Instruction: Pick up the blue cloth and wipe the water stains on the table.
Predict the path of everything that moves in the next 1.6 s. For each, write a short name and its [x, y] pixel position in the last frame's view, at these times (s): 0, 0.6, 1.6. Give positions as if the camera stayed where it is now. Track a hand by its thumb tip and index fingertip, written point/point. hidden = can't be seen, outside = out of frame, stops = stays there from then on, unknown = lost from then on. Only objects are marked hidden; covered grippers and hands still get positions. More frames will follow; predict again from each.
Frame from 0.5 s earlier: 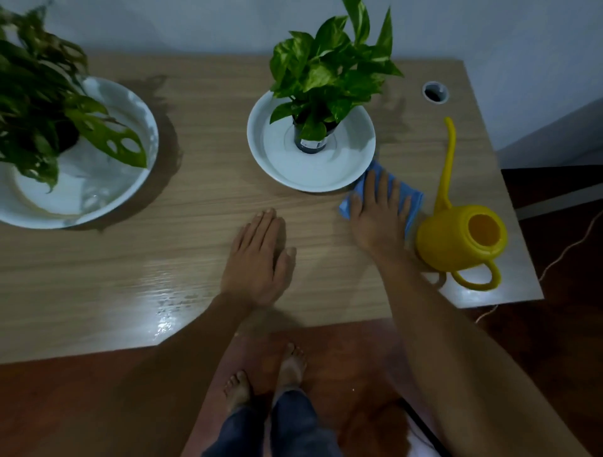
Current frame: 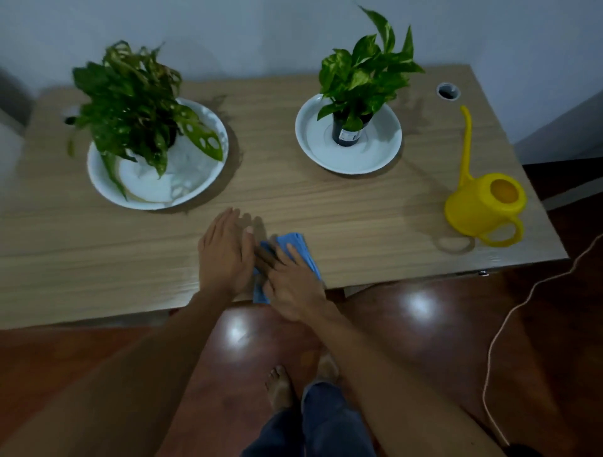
blue cloth: [286, 268] [309, 260] [390, 231]
left hand: [246, 229]/[235, 216] [278, 229]/[268, 242] [374, 213]/[357, 215]
right hand: [264, 280]/[251, 254] [362, 200]/[299, 220] [418, 207]/[428, 202]

